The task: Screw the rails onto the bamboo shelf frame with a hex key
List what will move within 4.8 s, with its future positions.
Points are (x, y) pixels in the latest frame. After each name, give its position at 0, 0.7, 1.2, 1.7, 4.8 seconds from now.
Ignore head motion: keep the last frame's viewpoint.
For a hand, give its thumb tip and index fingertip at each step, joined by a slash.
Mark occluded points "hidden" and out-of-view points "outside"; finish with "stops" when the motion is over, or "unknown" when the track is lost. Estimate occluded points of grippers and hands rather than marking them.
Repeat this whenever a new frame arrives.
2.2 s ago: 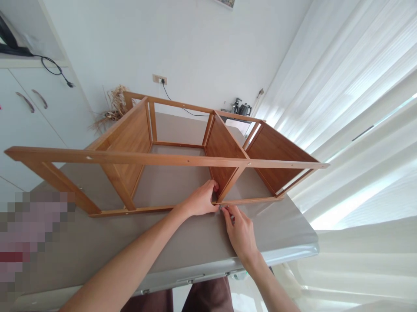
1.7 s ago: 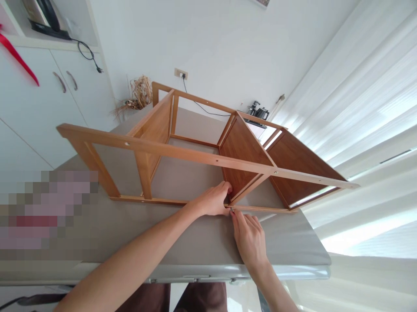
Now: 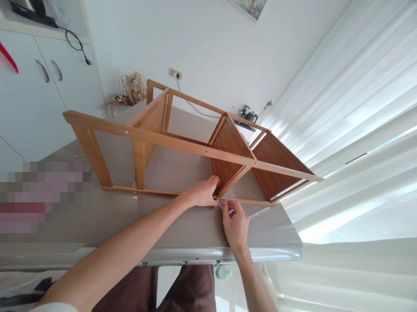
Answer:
left hand: (218, 202)/(218, 189) (216, 202)/(217, 191) (217, 200)/(217, 190) (216, 200)/(217, 190) (257, 150)/(247, 155)

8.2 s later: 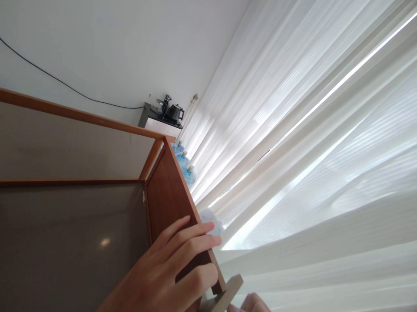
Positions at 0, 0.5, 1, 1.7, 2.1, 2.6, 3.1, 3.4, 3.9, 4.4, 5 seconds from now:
small metal screw: hidden hidden (224, 306) (223, 291) (226, 295) (226, 291) stops
left hand: (199, 277)/(211, 286) (199, 270)/(208, 282) (206, 292)/(225, 283) (220, 311)/(236, 301) (217, 300)/(237, 293) (221, 297)/(239, 295) (220, 293)/(240, 297) (220, 293)/(239, 299) stops

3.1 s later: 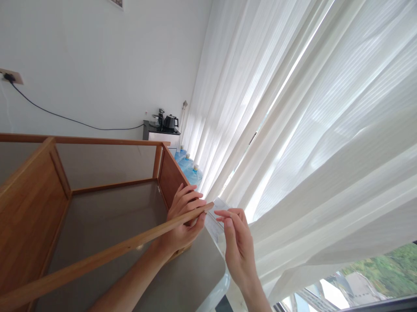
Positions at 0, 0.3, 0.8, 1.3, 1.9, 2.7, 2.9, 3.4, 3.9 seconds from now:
small L-shaped hex key: (221, 218) (220, 218) (217, 219) (213, 221) (213, 217) stops
right hand: (228, 221)/(216, 216) (231, 223)/(221, 213) (221, 226)/(220, 222) (221, 223)/(216, 220) (216, 227)/(211, 224) (218, 225)/(209, 220) (221, 225)/(210, 218) (223, 222)/(210, 214) (224, 218)/(210, 214)

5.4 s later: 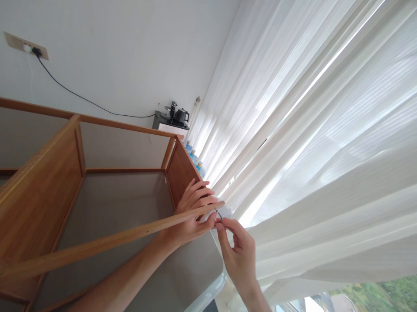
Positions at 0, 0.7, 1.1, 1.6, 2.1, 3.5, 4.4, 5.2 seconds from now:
right hand: (219, 227)/(216, 225) (233, 225)/(223, 214) (218, 224)/(213, 224) (219, 227)/(217, 225) (229, 224)/(221, 216) (219, 223)/(215, 225) (233, 222)/(223, 216) (234, 220)/(221, 214)

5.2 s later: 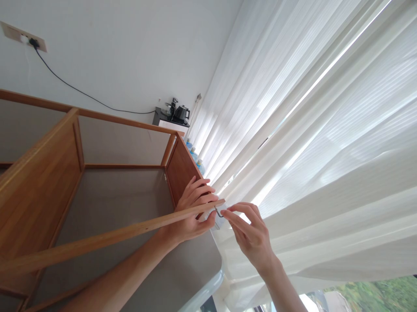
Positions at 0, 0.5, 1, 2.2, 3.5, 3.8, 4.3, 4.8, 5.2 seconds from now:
right hand: (234, 218)/(222, 212) (222, 222)/(215, 220) (218, 224)/(215, 222) (236, 216)/(225, 212) (233, 221)/(224, 213) (232, 222)/(224, 213) (234, 221)/(224, 212) stops

